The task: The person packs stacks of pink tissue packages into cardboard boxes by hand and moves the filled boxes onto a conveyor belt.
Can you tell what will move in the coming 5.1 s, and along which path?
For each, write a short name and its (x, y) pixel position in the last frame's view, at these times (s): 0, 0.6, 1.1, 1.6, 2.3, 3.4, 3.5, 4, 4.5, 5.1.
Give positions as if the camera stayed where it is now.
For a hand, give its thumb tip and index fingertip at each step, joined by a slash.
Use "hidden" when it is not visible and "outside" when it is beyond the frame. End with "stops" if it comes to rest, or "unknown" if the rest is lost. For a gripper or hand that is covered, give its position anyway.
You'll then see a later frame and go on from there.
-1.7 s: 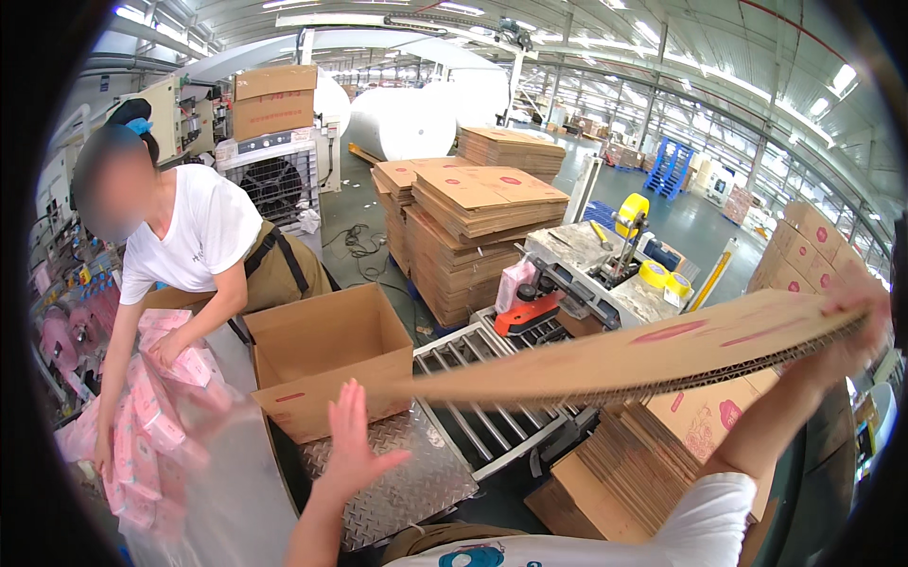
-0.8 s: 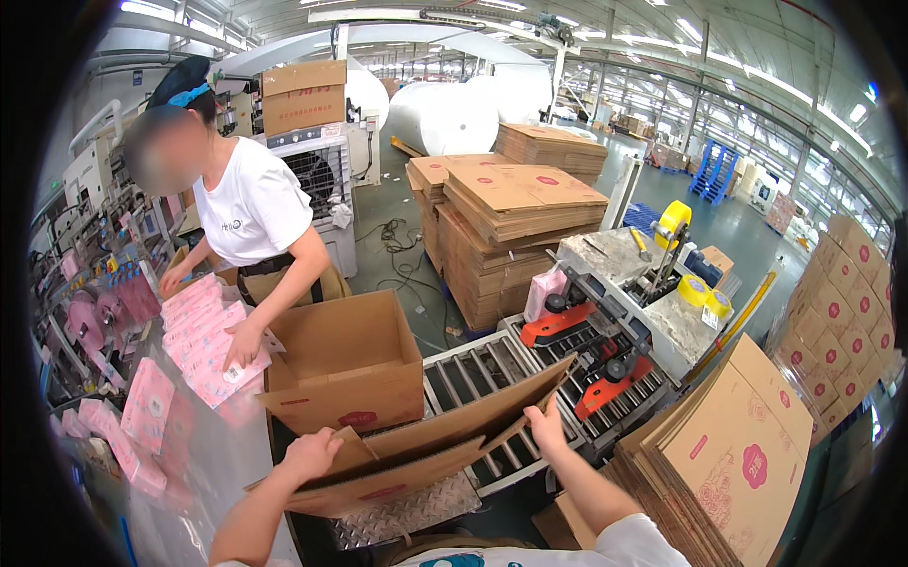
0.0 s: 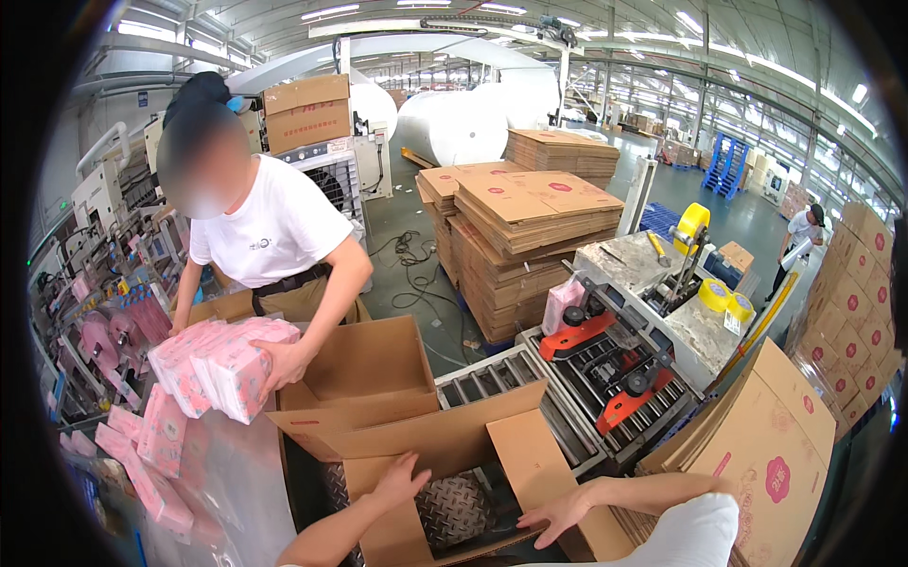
brown cardboard box with red print: (454, 482) (442, 492) (433, 452) (410, 497) (444, 488) (387, 511) (385, 510) (391, 502) (323, 515) (170, 532)
pink tissue package: (156, 492) (156, 492) (156, 492) (156, 492) (156, 492) (156, 492) (156, 492) (142, 527) hidden hidden
pink tissue package: hidden hidden hidden hidden hidden (118, 448) (118, 448) (118, 448) (118, 448) (134, 462)
left hand: (427, 477)/(415, 455) (389, 495)/(373, 469) (333, 501)/(352, 494) (340, 528)/(334, 525) (368, 539)/(372, 546) outside outside (215, 535)/(193, 521) outside/(172, 550) (175, 562)/(161, 566)
right hand: (539, 545)/(516, 517) (561, 432)/(542, 438) (550, 425)/(539, 426) (504, 460)/(515, 433) (561, 422)/(561, 422) (480, 460)/(477, 459) (480, 460)/(476, 456) (490, 452)/(493, 444) (385, 464)/(381, 446) (158, 463)/(144, 428)

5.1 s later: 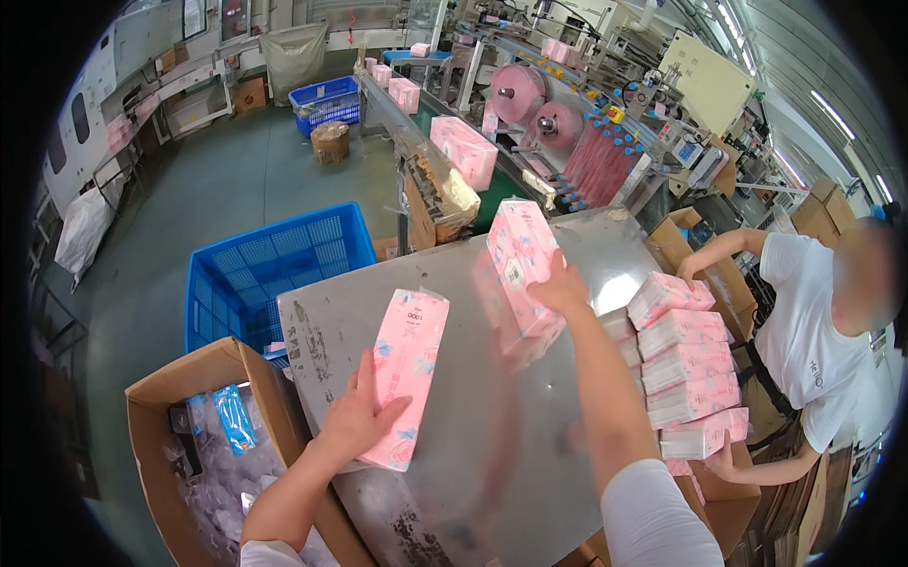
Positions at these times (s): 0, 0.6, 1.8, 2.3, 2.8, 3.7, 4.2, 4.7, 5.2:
pink tissue package: (404, 376) (415, 419) (375, 436) (382, 439) (377, 441) (454, 478) (618, 566) (582, 556) (561, 544)
pink tissue package: (525, 265) (444, 441) (444, 441) (444, 441) (444, 441) (506, 478) outside outside (563, 561)
pink tissue package: (463, 152) (525, 253) (505, 435) (505, 435) (505, 435) (571, 483) outside outside outside
pink tissue package: (404, 94) (404, 94) (526, 254) (555, 429) (565, 435) (615, 476) outside outside outside
pink tissue package: (382, 75) (382, 75) (382, 75) (382, 75) (527, 251) (691, 485) outside outside outside
left hand: (409, 404)/(363, 351) (470, 441)/(443, 383) (448, 485)/(420, 437) (432, 477)/(413, 429) (372, 444)/(365, 424) (420, 445)/(419, 435) outside (486, 538)/(488, 520) (298, 534)/(303, 533)
right hand: (533, 294)/(564, 252) (530, 277)/(545, 234) (536, 280)/(556, 239) (557, 479)/(577, 418) (537, 277)/(559, 236) (653, 452)/(633, 455) outside outside outside/(601, 566)

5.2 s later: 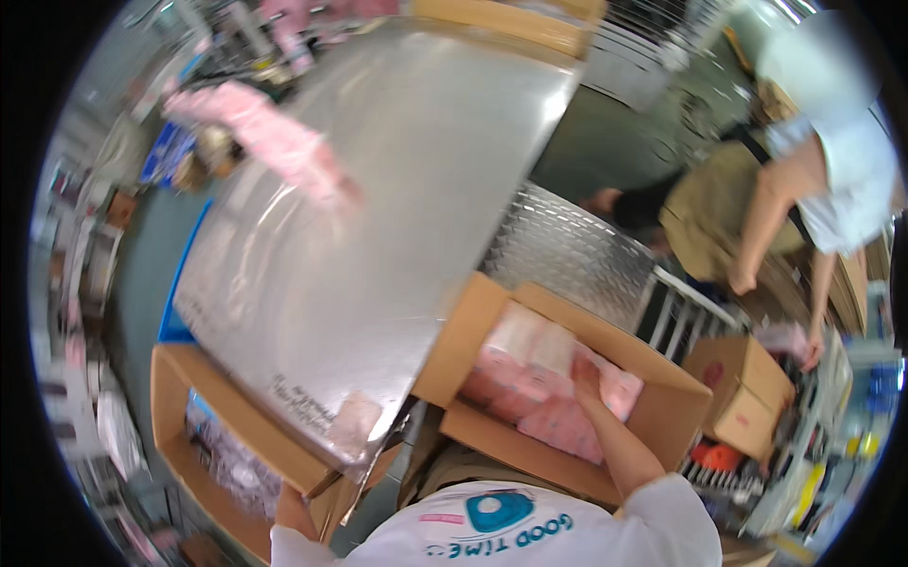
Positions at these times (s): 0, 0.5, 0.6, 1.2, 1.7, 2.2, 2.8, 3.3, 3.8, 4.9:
pink tissue package: (499, 352) (486, 372) (486, 372) (486, 372) (486, 372) (486, 372) (486, 372) (486, 372) hidden hidden
bunch of clear plastic packets: hidden hidden hidden (209, 446) (484, 364) (518, 388) hidden hidden hidden hidden
pink tissue package: (298, 156) (298, 156) (298, 156) (298, 156) (298, 156) (298, 156) (298, 156) (298, 156) (347, 238) (265, 263)
pink tissue package: (244, 111) (244, 111) (244, 111) (244, 111) (244, 111) (244, 111) (244, 111) (411, 138) (420, 219) (349, 254)
pink tissue package: hidden (232, 109) (232, 109) (232, 109) (232, 109) (232, 109) (232, 109) (232, 109) (310, 205) (240, 326)
pink tissue package: hidden hidden hidden hidden hidden hidden (191, 115) (191, 115) (191, 115) (290, 148)
left hand: (295, 461)/(302, 459) (307, 431)/(309, 430) (294, 425)/(297, 423) (189, 429)/(192, 425) (463, 342)/(486, 345) (530, 370)/(540, 372) (302, 371)/(305, 370) (262, 257)/(257, 235) (285, 200)/(284, 187) (204, 314)/(201, 303)
right hand: (565, 369)/(587, 357) (538, 322)/(553, 319) (533, 326)/(546, 318) (546, 345)/(549, 337) (523, 336)/(498, 326) (578, 402)/(573, 374) (575, 402)/(579, 376) (415, 149)/(414, 98) (421, 230)/(435, 223) (312, 153)/(326, 103)

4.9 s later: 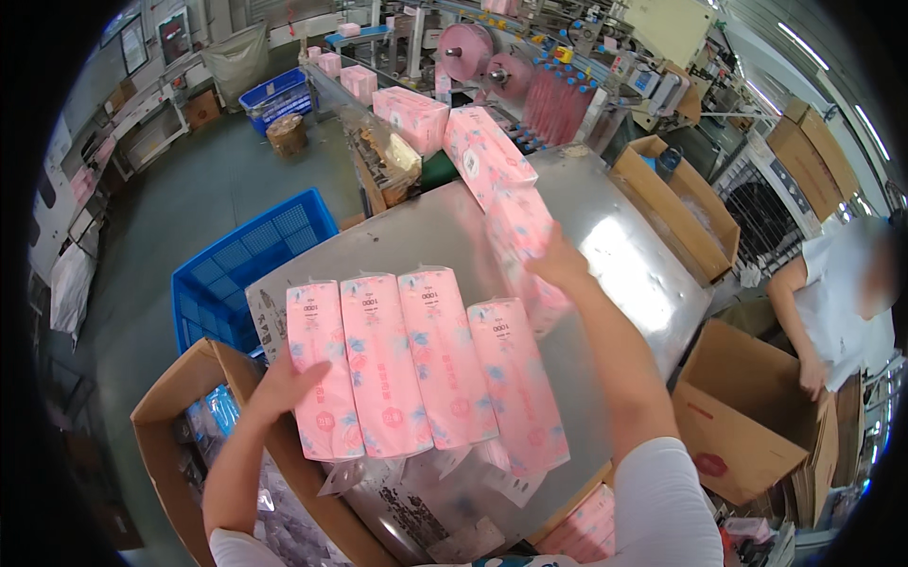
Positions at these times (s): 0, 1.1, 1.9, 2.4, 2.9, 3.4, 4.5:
brown cardboard box with red print: (582, 527) (582, 527) (582, 527) (621, 541) (646, 559) (648, 561) outside
pink tissue package: (447, 357) (603, 550) (574, 530) (615, 527) (615, 527) (615, 527) hidden
pink tissue package: (518, 383) outside (597, 553) (631, 544) (631, 544) (631, 544) hidden
pink tissue package: (324, 369) (596, 525) (583, 519) (600, 525) (600, 525) hidden hidden
pink tissue package: (384, 364) (580, 530) (560, 514) (604, 517) (604, 517) (604, 517) hidden
pink tissue package: (528, 255) outside outside outside outside hidden hidden
left hand: (333, 366)/(316, 337) (568, 539)/(576, 525) (607, 523)/(620, 488) (585, 543)/(580, 536) outside/(625, 533) (689, 515)/(690, 503) (684, 533)/(691, 510)
right hand: (533, 268)/(563, 226) outside (636, 537)/(660, 532) outside outside outside (712, 565)/(723, 562)

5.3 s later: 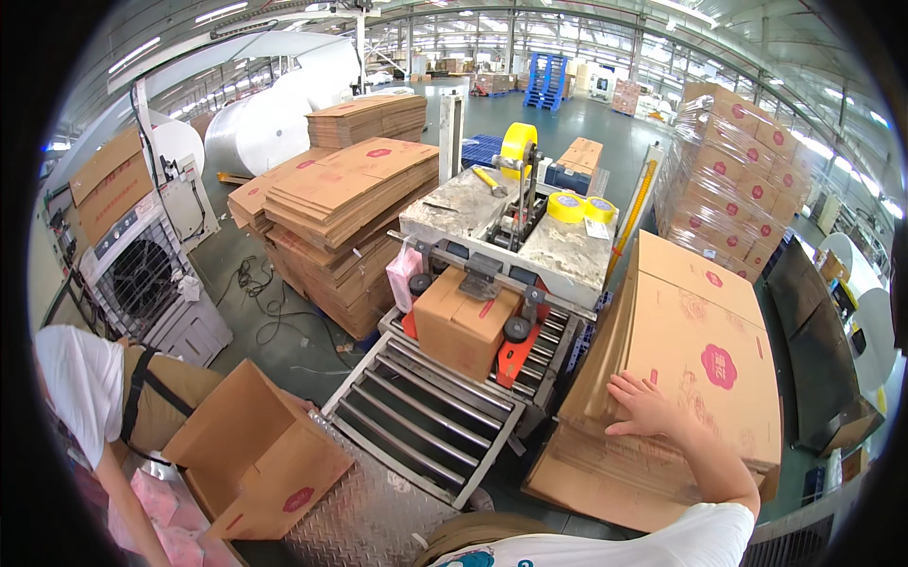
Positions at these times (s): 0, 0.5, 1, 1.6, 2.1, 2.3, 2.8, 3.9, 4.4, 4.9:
brown cardboard box with red print: (702, 354) (703, 356) (770, 301) (397, 503) (379, 516) (379, 512) (398, 520) (373, 505) (404, 477) (359, 510)
left hand: (387, 554)/(388, 562) outside outside/(366, 564) outside (293, 566)/(289, 561) (286, 554)/(276, 543) (398, 555)/(363, 533) outside outside/(337, 559) outside
right hand: (610, 433)/(613, 385) (632, 422)/(620, 399) (816, 274)/(828, 287) (559, 288)/(533, 302) (429, 402)/(466, 373) (451, 417)/(464, 376) (469, 514)/(435, 475) (457, 466)/(465, 476) (370, 538)/(363, 522) (427, 456)/(429, 448)

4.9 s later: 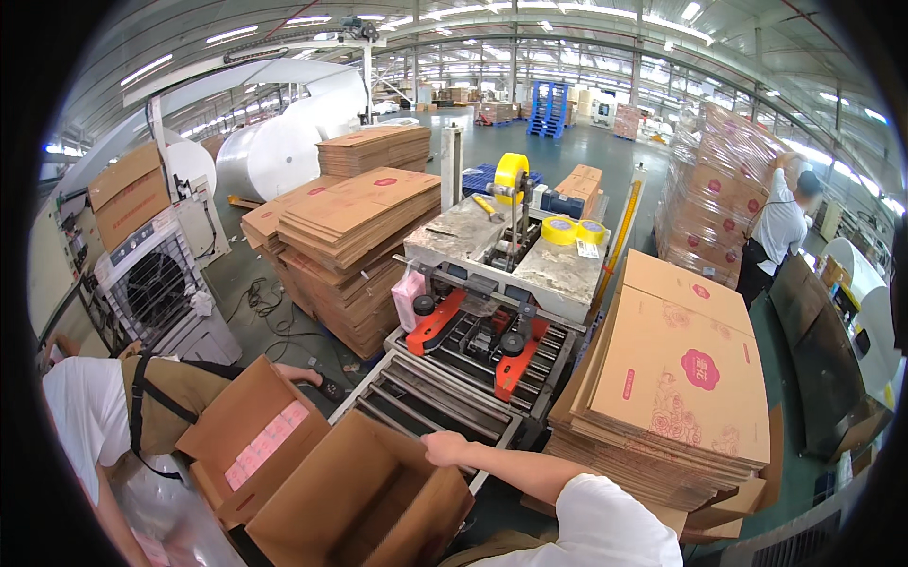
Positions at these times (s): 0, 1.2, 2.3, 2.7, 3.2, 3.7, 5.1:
brown cardboard box with red print: (362, 503) (350, 538) outside stops
right hand: (428, 455)/(431, 449) (405, 476)/(394, 449) outside/(157, 545) unknown

